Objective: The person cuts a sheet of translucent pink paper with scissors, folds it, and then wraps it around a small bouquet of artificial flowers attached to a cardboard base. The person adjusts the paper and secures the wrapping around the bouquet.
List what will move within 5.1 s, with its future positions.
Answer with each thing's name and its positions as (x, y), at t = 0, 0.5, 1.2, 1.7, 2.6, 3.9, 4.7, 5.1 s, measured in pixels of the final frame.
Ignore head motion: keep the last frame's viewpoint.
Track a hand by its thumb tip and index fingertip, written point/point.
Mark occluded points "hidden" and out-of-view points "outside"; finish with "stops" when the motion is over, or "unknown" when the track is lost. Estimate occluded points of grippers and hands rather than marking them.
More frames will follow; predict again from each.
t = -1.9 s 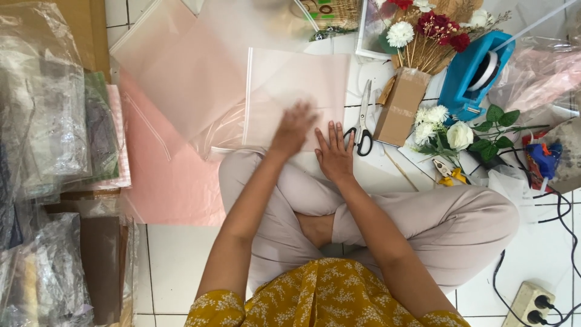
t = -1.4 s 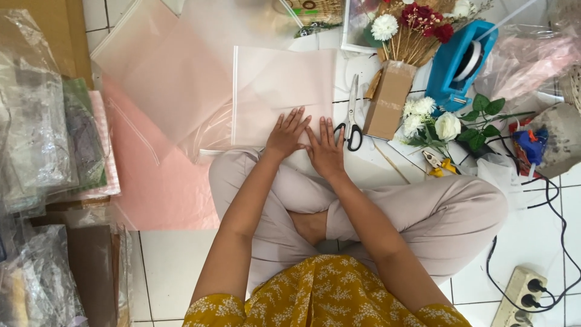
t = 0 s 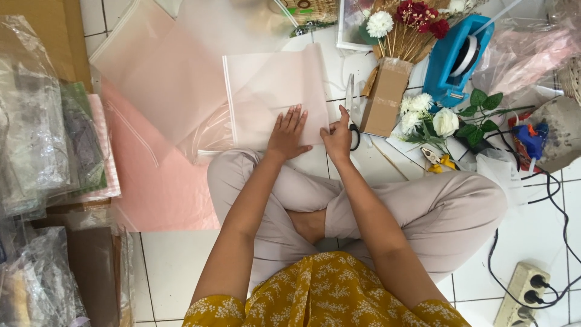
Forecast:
black-handled scissors: (350, 116) (349, 117) (336, 130) (345, 135) (342, 178) (326, 161) (327, 158) (327, 153)
left hand: (312, 147)/(306, 113) (312, 145)/(308, 115) (313, 142)/(310, 113) (313, 142)/(309, 115) (313, 141)/(310, 114) (313, 159)/(304, 111) stops
right hand: (324, 130)/(342, 107) (334, 137)/(343, 132) (336, 154)/(341, 148) (339, 159)/(350, 151) (356, 171)/(329, 198) (331, 158)/(315, 179) (331, 156)/(319, 176) (329, 151)/(318, 171)

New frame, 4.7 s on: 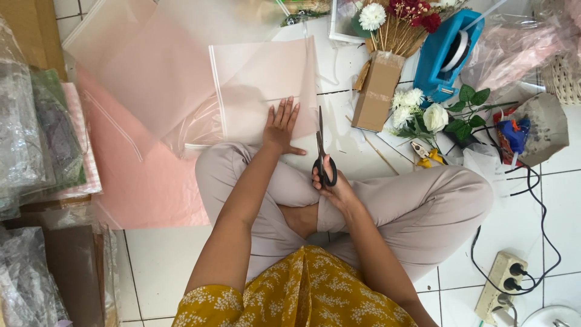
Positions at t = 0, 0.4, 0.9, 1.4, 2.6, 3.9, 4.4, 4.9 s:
black-handled scissors: (322, 154) (322, 150) (321, 150) (322, 145) (323, 146) (322, 144) (321, 141) (321, 138)
left hand: (307, 155)/(298, 107) (307, 155)/(298, 107) (307, 156)/(298, 107) (307, 156)/(298, 107) (309, 148)/(299, 109) (293, 120)/(302, 103) (293, 124)/(302, 107) (294, 125)/(302, 110)
right hand: (326, 153)/(313, 172) (325, 148)/(312, 168) (324, 148)/(312, 167) (324, 142)/(312, 163) (323, 143)/(315, 162) (322, 142)/(315, 162) (320, 140)/(313, 159) (320, 136)/(313, 156)

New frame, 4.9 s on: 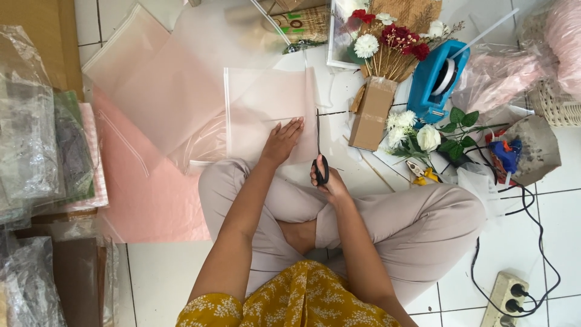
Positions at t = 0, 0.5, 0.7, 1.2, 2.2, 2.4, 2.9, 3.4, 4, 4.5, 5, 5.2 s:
black-handled scissors: (320, 154) (320, 160) (322, 160) (321, 157) (319, 153) (319, 153) (321, 149) (321, 143) (323, 137) (325, 132) stops
right hand: (318, 152)/(311, 171) (319, 159)/(312, 177) (320, 157)/(312, 175) (320, 155)/(312, 173) (319, 151)/(309, 167) (320, 151)/(309, 167) (322, 147)/(310, 163) (322, 141)/(311, 159) (322, 135)/(313, 154) (327, 130)/(316, 149) stops

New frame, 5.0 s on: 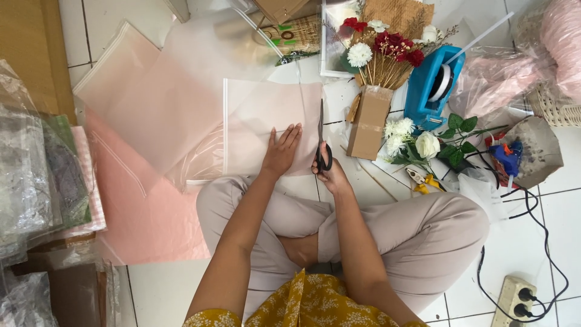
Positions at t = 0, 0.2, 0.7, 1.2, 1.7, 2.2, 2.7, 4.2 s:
black-handled scissors: (321, 142) (322, 141) (324, 132) (323, 124) (322, 121) (323, 117) (320, 111) (348, 170)
right hand: (322, 140)/(313, 158) (322, 141)/(313, 158) (322, 134)/(313, 153) (323, 128)/(313, 146) (323, 126)/(313, 144) (323, 124)/(314, 141) (324, 119)/(315, 137) (315, 184)/(324, 163)

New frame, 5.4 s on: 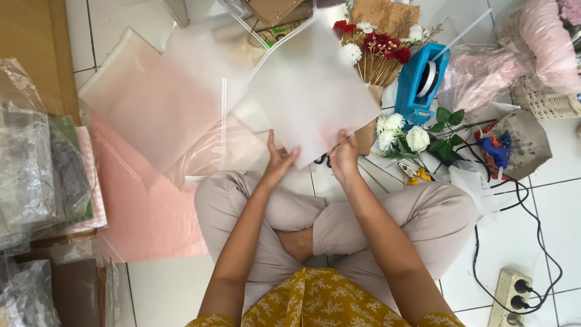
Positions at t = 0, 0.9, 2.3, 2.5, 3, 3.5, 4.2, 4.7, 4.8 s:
translucent pink paper sheet: (311, 95) (276, 119) (280, 134) (279, 134) (292, 116) (276, 128) (282, 121) stops
left hand: (295, 149)/(269, 132) (270, 153)/(241, 137) (287, 170)/(282, 139) (289, 166)/(283, 138) (283, 144)/(283, 139) (248, 148)/(238, 137) (288, 157)/(285, 139) (279, 158)/(289, 136) (279, 156)/(290, 137)
right hand: (344, 129)/(341, 124) (292, 170)/(280, 156) (301, 171)/(308, 148) (304, 166)/(311, 142) (286, 171)/(279, 163) (319, 137)/(302, 147) (291, 172)/(288, 165) stops

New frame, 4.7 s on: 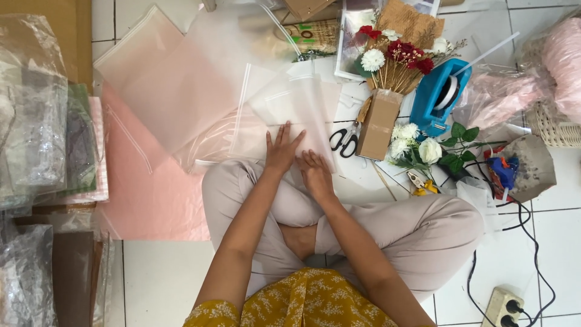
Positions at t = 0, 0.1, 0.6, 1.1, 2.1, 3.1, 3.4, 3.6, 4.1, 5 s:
translucent pink paper sheet: (295, 118) (296, 119) (302, 131) (303, 131) (305, 131) (310, 132) (309, 132) (310, 131) (308, 132) (304, 132)
left hand: (292, 153)/(304, 132) (291, 151)/(304, 133) (297, 160)/(309, 141) (300, 166)/(305, 137) stops
right hand: (300, 168)/(296, 159) (298, 168)/(296, 157) (313, 154)/(310, 138) (315, 156)/(308, 139) (308, 166)/(306, 148) (439, 125)/(440, 125) (433, 134)/(435, 136) (434, 134)/(436, 136) (353, 139)/(358, 132) (314, 159)/(313, 138)

